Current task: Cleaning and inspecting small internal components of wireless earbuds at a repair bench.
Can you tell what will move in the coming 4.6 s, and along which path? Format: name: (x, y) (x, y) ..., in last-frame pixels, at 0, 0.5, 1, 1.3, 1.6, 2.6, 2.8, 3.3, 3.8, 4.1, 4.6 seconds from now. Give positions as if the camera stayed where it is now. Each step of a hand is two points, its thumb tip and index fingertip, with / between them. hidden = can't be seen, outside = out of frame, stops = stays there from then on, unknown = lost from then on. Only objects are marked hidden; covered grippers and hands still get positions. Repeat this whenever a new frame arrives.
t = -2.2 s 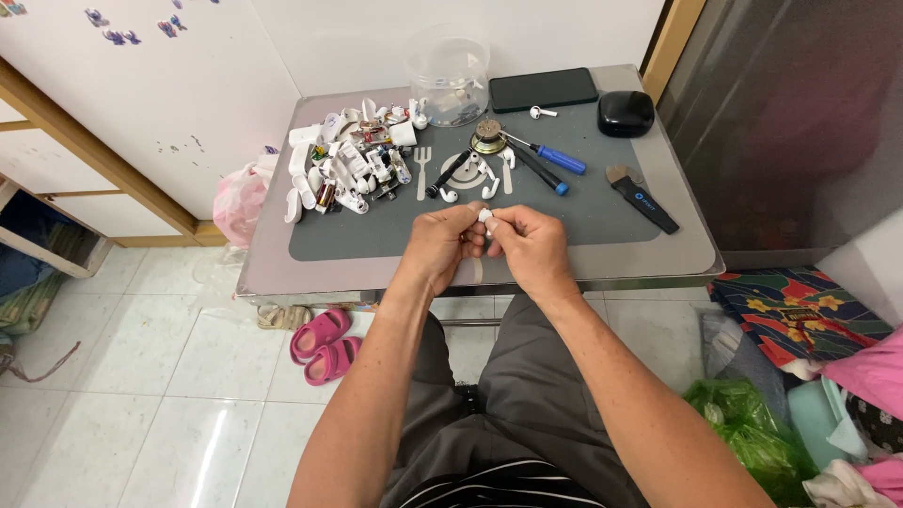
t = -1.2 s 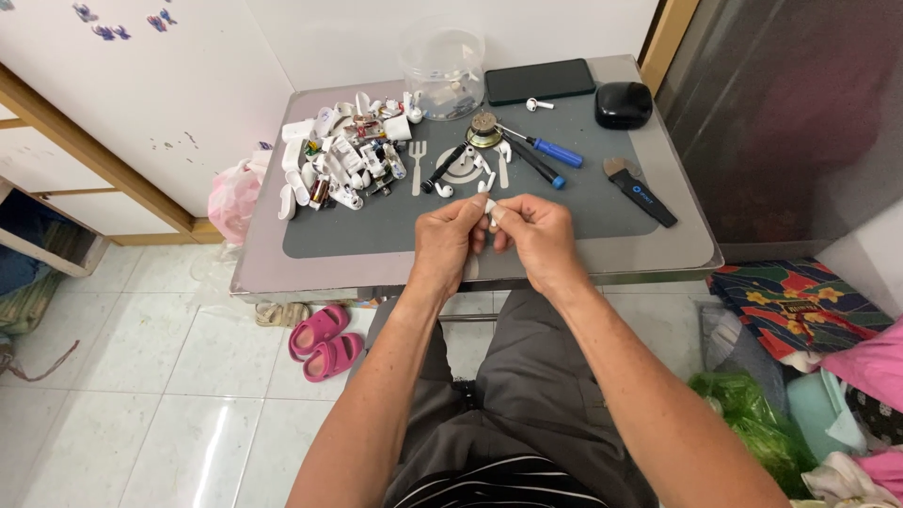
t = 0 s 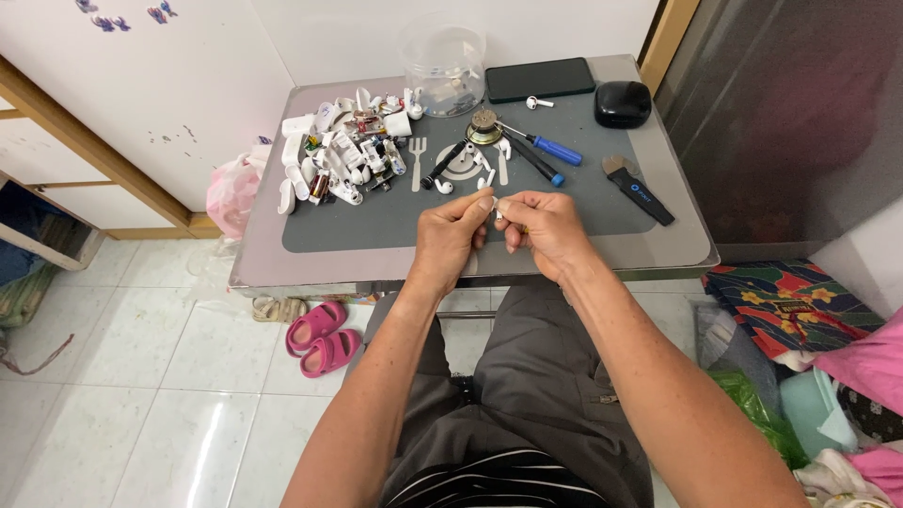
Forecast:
white wireless earbud: (497, 207) (491, 210) (485, 214) (486, 213) (491, 208) (478, 220) (476, 229) (469, 220) (467, 210) (463, 210) (459, 213)
left hand: (488, 202)/(485, 190) (483, 196)/(493, 210) (483, 198)/(488, 218) (480, 200)/(487, 215) (486, 198)/(487, 192) (473, 228)/(481, 214) (469, 235)/(473, 217) (460, 220)/(466, 200) (460, 208)/(465, 197) (456, 210)/(460, 205) (452, 206)/(459, 202)
right hand: (498, 203)/(494, 208) (494, 211)/(488, 215) (492, 217)/(484, 217) (492, 214)/(484, 215) (496, 207)/(490, 206) (486, 225)/(483, 216) (488, 234)/(484, 222) (482, 228)/(480, 218) (473, 212)/(473, 207) (468, 214)/(463, 207) (464, 216)/(460, 210)

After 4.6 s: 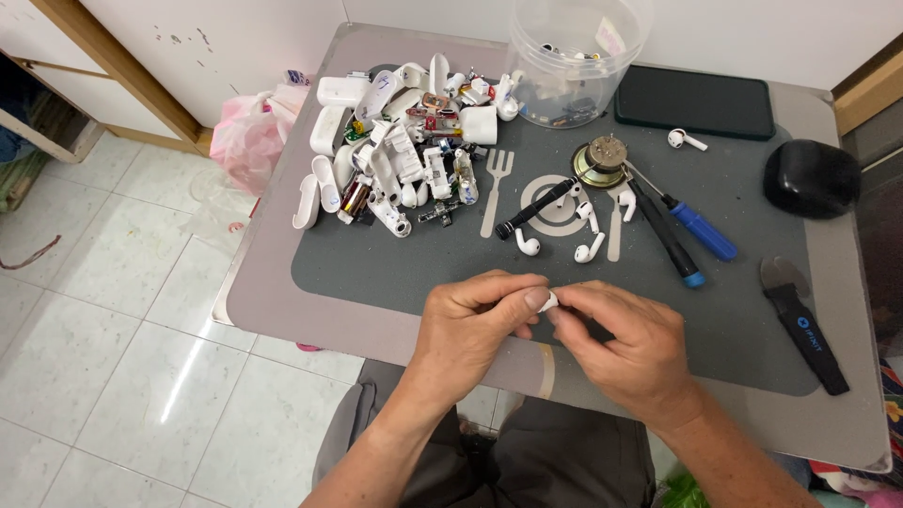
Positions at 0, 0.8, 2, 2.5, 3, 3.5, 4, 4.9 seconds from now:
white wireless earbud: (549, 301) (551, 295) (548, 290) (552, 287) (551, 287) (538, 278) (540, 280) (525, 279)
left hand: (545, 295)/(553, 284) (539, 291)/(546, 276) (540, 278)/(547, 272) (542, 288)/(548, 267) (537, 283)/(546, 262) (522, 274)/(530, 256) (527, 275)/(532, 258) (517, 271)/(527, 283)
right hand: (554, 301)/(552, 295) (557, 301)/(550, 292) (552, 293)/(541, 275) (563, 290)/(549, 281) (561, 292)/(549, 283) (547, 284)/(538, 270) (546, 285)/(536, 272) (534, 283)/(519, 278)

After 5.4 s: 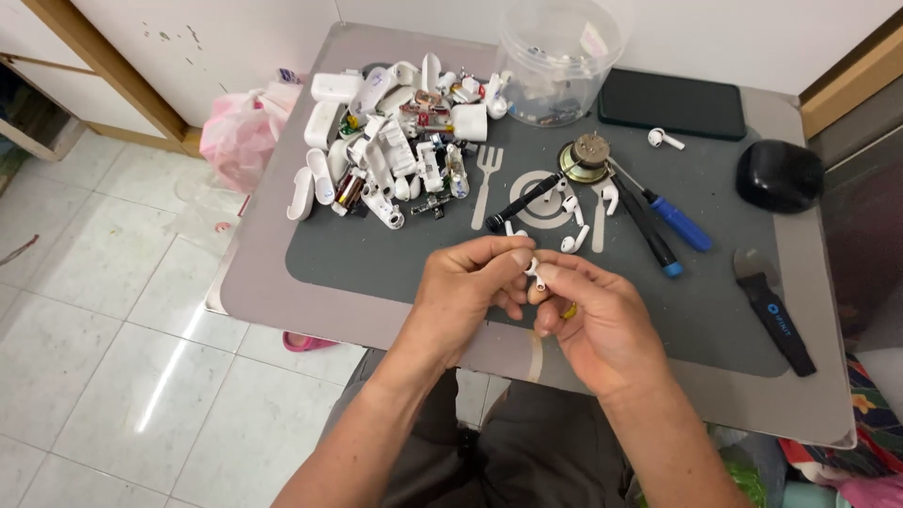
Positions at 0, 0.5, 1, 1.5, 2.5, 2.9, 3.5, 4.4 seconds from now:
white wireless earbud: (535, 272) (538, 274) (532, 271) (532, 274) (532, 279) (529, 278) (524, 292) (538, 294)
left hand: (527, 260)/(535, 247) (521, 259)/(531, 250) (521, 257)/(531, 250) (524, 261)/(532, 253) (528, 261)/(535, 261) (526, 277)/(521, 247) (521, 266)/(519, 303) (529, 285)/(538, 282)
right hand: (544, 270)/(534, 257) (549, 270)/(535, 254) (543, 269)/(532, 252) (540, 272)/(533, 253) (538, 277)/(538, 263) (524, 293)/(537, 278) (529, 304)/(536, 297) (539, 306)/(543, 291)

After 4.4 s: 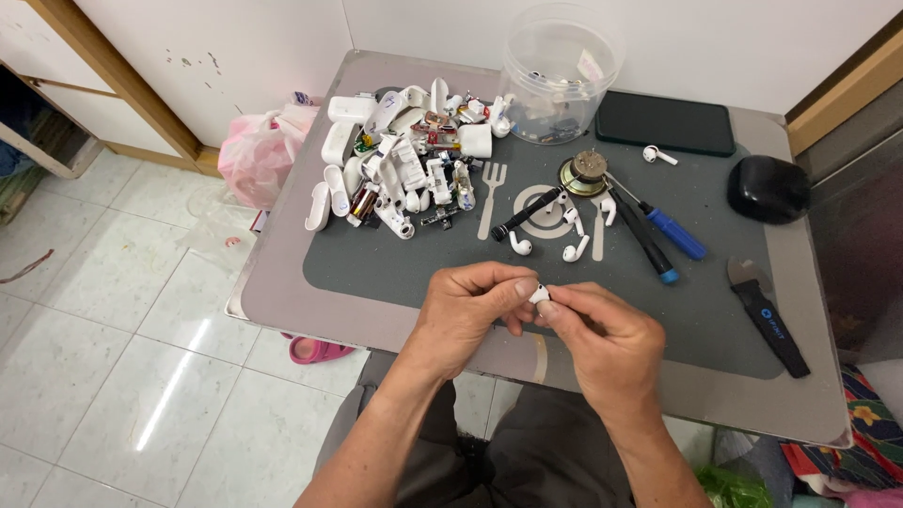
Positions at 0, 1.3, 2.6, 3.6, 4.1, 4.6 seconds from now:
white wireless earbud: (540, 295) (541, 298) (545, 303) (539, 306) (543, 321) (544, 326)
left hand: (531, 286)/(540, 284) (531, 290)/(543, 281) (537, 296)/(549, 289) (541, 322)/(542, 291) (539, 336)/(547, 306) (542, 341)/(549, 310)
right hand: (542, 307)/(545, 292) (546, 308)/(548, 302) (544, 313)/(545, 316) (547, 312)/(553, 305) (555, 321)/(556, 316) (556, 322)/(557, 317)

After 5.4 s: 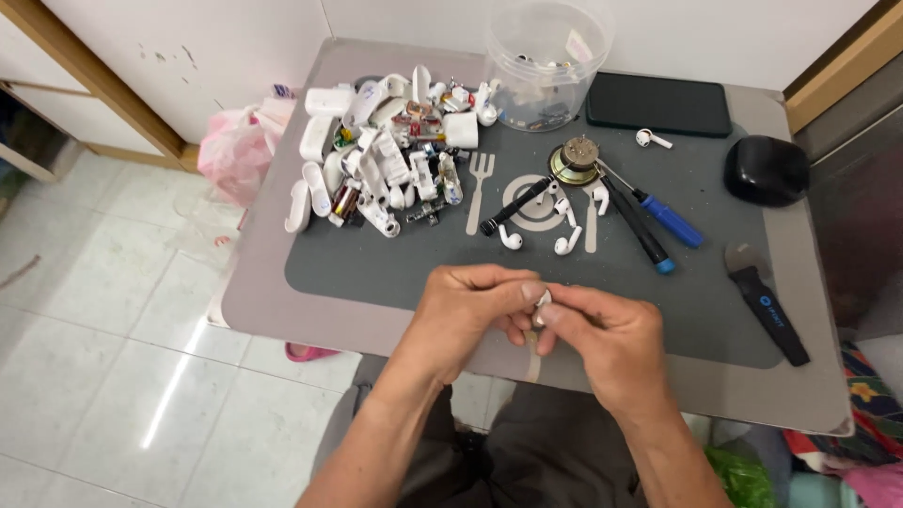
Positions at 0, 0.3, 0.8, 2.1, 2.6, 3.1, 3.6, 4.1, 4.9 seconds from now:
white wireless earbud: (542, 305) (543, 291) (538, 286) (535, 289) stops
left hand: (542, 289)/(547, 287) (539, 274)/(539, 277) (528, 272)/(531, 259) (527, 278)/(528, 259) (520, 278)/(527, 261) (519, 282)/(528, 267) (521, 284)/(530, 269) (515, 281)/(524, 267) (521, 282)/(531, 264)
right hand: (546, 308)/(537, 292) (552, 292)/(539, 278) (550, 285)/(536, 270) (543, 291)/(533, 273) (542, 288)/(529, 274) stops

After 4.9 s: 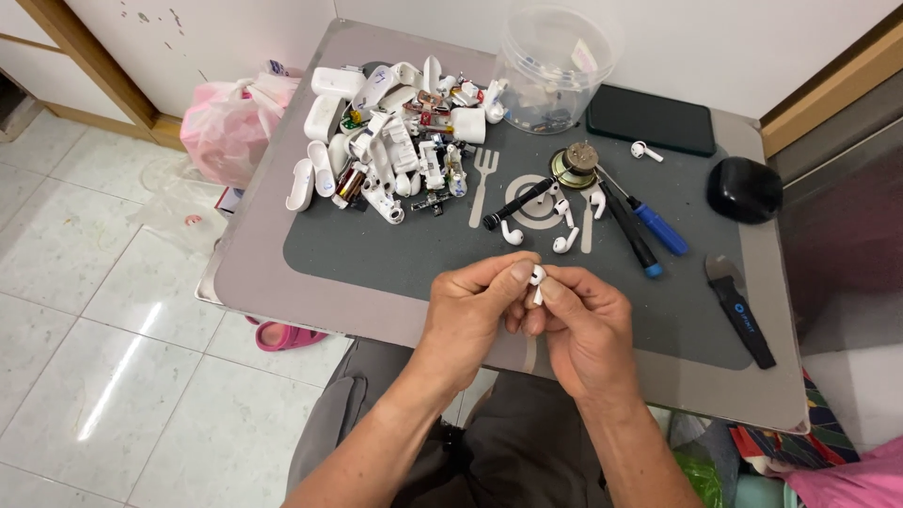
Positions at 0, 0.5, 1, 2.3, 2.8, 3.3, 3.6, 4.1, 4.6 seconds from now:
white wireless earbud: (538, 281) (546, 270) (554, 277) (559, 280) (559, 279) (554, 270) stops
left hand: (528, 272)/(537, 255) (537, 267)/(536, 246) (549, 273)/(551, 272) (548, 292)/(555, 268) (546, 281)/(550, 266) (546, 276)/(547, 257) (551, 276)/(557, 258) (541, 273)/(542, 258) (549, 281)/(551, 262)
right hand: (542, 280)/(530, 267) (552, 257)/(548, 256) (549, 290)/(548, 270) (565, 279)/(554, 280) (567, 280)/(557, 280) (560, 267)/(549, 265) stops

